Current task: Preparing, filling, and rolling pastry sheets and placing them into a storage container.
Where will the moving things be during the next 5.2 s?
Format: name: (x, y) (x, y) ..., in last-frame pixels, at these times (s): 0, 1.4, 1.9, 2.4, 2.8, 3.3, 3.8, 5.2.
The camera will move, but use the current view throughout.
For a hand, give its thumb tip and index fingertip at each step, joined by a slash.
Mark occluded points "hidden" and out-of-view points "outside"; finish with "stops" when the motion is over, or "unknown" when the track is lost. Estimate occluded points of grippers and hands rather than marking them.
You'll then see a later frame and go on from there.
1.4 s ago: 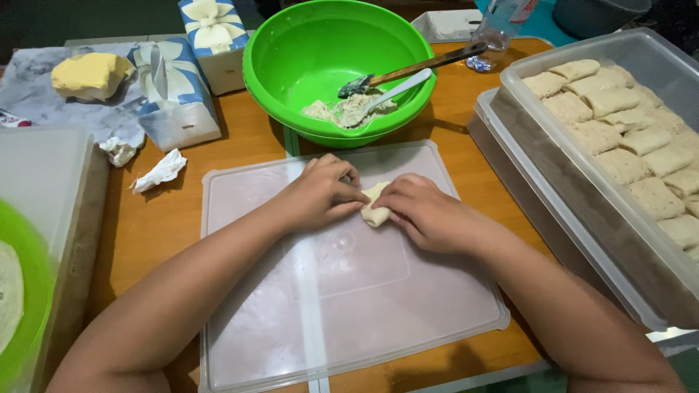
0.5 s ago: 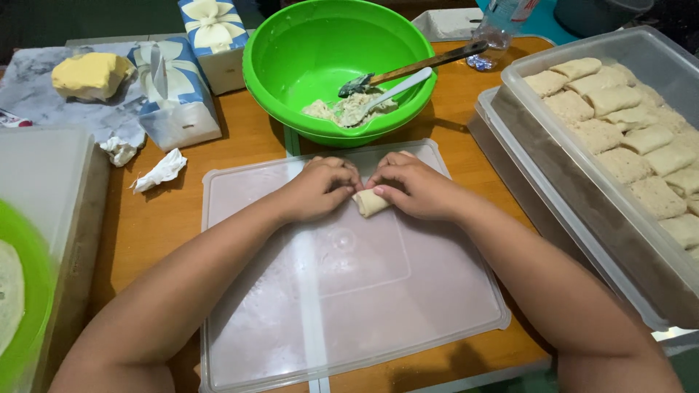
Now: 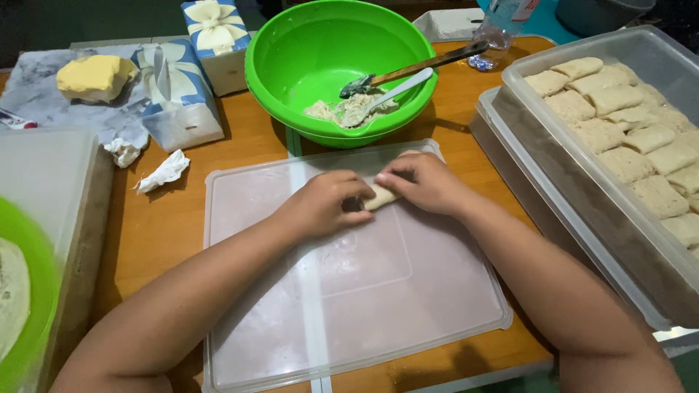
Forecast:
rolled filled pastry: (379, 196) (352, 137) (358, 150) (350, 152) (339, 156) (344, 158) (347, 157) (344, 146)
left hand: (369, 219)/(371, 198) (335, 138)/(345, 117) (346, 197)/(339, 110) (341, 168)/(344, 129) (335, 167)/(336, 136) (333, 169)/(335, 138) (337, 171)/(337, 138) (337, 163)/(341, 137)
right hand: (381, 183)/(382, 180) (385, 143)/(366, 84) (370, 165)/(356, 125) (361, 165)/(348, 131) (358, 168)/(349, 144) (357, 170)/(347, 139) (356, 173)/(347, 120) (363, 154)/(369, 94)

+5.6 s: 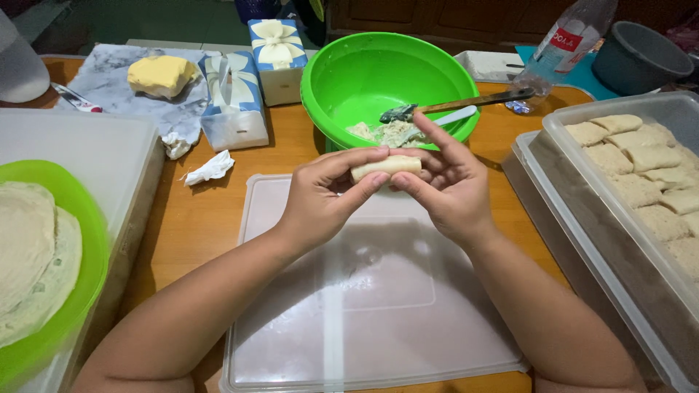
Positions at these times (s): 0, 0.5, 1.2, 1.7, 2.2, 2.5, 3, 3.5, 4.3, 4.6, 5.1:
rolled filled pastry: (387, 168) (387, 175) (386, 174) (388, 175) (390, 174) (388, 170) (389, 171) (387, 171) (382, 166) (399, 169) (591, 203)
left hand: (380, 179)/(384, 155) (381, 184)/(352, 98) (380, 182)/(380, 122) (380, 183)/(386, 137) (381, 181)/(391, 161) (379, 176)/(381, 125) (379, 177)/(380, 151) (379, 175)/(382, 150) (367, 157)/(372, 160) (371, 160)/(382, 158) (397, 211)/(409, 208)
right hand: (402, 175)/(414, 120) (395, 188)/(388, 150) (398, 187)/(390, 166) (396, 189)/(392, 171) (401, 183)/(408, 157) (401, 183)/(406, 162) (397, 184)/(389, 160) (396, 184)/(390, 145) (386, 173)/(380, 164) (409, 161)/(396, 154) (597, 217)/(581, 176)

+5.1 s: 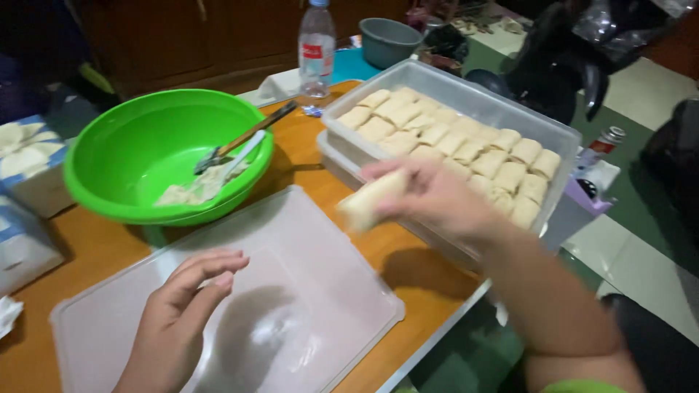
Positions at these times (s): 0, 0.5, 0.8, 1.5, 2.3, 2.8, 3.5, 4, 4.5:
rolled filled pastry: (374, 199) (514, 117) (506, 118) (504, 125) (499, 127) hidden hidden hidden hidden
green mixing bowl: (169, 156) (169, 156) (169, 156) (169, 156) (169, 156) (169, 156) (169, 156) (169, 156) (187, 150)
left hand: (224, 281)/(243, 268) (214, 249)/(242, 270) (197, 248)/(230, 266) (199, 240)/(236, 263) (185, 236)/(225, 257) (141, 245)/(167, 249) (139, 299)/(139, 298) (154, 318)/(122, 297) (149, 303)/(124, 279)
right hand: (380, 209)/(361, 178) (510, 116)/(511, 115) (499, 118)/(499, 120) (493, 125)/(499, 127) (510, 101)/(516, 97) (351, 143)/(339, 126) (190, 286)/(196, 277) (234, 160)/(295, 165) (238, 159)/(247, 164)

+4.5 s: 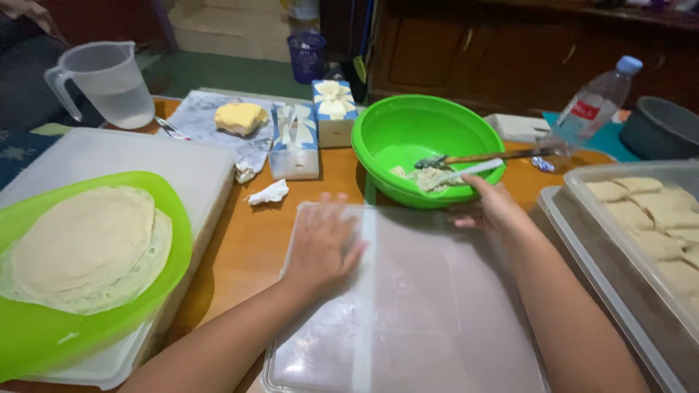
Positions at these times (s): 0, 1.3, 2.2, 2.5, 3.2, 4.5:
crumpled white tissue: (269, 193) (341, 215) (383, 235) (349, 250) (451, 271) (376, 305)
left hand: (363, 245)/(354, 219) (301, 273)/(295, 239) (304, 267)/(295, 238) (299, 269)/(295, 238) (297, 273)/(290, 238) (294, 273)/(294, 240)
right hand: (465, 174)/(460, 180) (356, 221)/(343, 208) (394, 241)/(381, 233) (364, 257)/(360, 257) (467, 280)/(450, 267) (388, 307)/(374, 299)

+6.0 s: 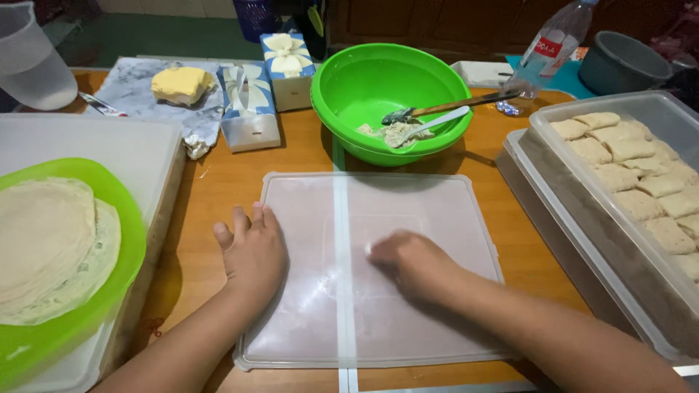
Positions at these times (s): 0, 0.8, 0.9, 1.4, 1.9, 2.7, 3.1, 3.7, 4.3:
crumpled white tissue: (370, 251) (380, 256) (381, 256) (221, 160) (222, 166) stops
green mixing bowl: (391, 104) (391, 104) (391, 104) (391, 104) (391, 104) (372, 223) (368, 246) stops
white plastic spoon: (431, 123) (431, 123) (431, 123) (431, 123) (431, 123) (431, 123) (431, 123) (431, 256) (423, 223)
left hand: (264, 235)/(257, 208) (265, 235)/(256, 209) (266, 235)/(260, 211) (262, 237)/(257, 232) (322, 246)/(315, 241) (215, 224)/(245, 202) (273, 237)/(265, 177) (275, 241)/(283, 196) (271, 247)/(280, 207)
right hand: (379, 266)/(372, 262) (437, 259)/(423, 246) (396, 266)/(383, 253) (235, 180)/(226, 153) (435, 123)/(464, 139) (475, 254)/(470, 216) (500, 286)/(534, 309) (487, 264)/(478, 255) (463, 230)/(468, 229)

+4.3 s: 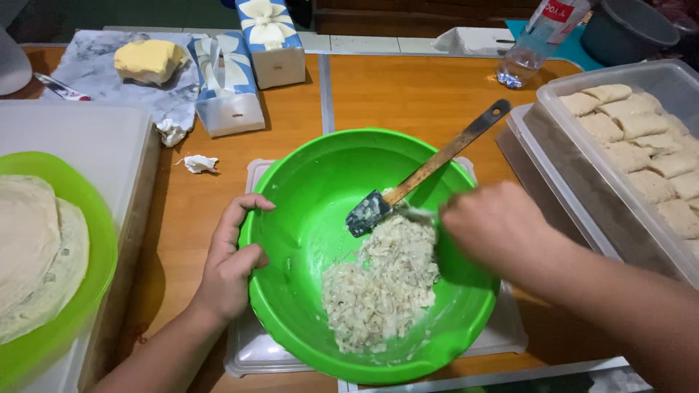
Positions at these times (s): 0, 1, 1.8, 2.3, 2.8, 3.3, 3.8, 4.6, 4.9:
white plastic spoon: (422, 215) (425, 181) (412, 291) (430, 239) (418, 238) (379, 267) (394, 243) (424, 247) hidden
left hand: (261, 256)/(269, 210) (262, 257)/(271, 210) (262, 260)/(268, 218) (260, 254)/(263, 216) (261, 258)/(264, 222) (260, 260)/(263, 223) (261, 261)/(263, 224) (285, 231)/(278, 190) (367, 292)/(350, 201)
right hand: (467, 228)/(472, 226) (462, 186)/(430, 170) (461, 296)/(434, 285) (477, 261)/(472, 249) (471, 248)/(462, 237) (439, 266)/(393, 258) (454, 248)/(412, 236) (450, 260)/(437, 232) (384, 269)/(361, 226)

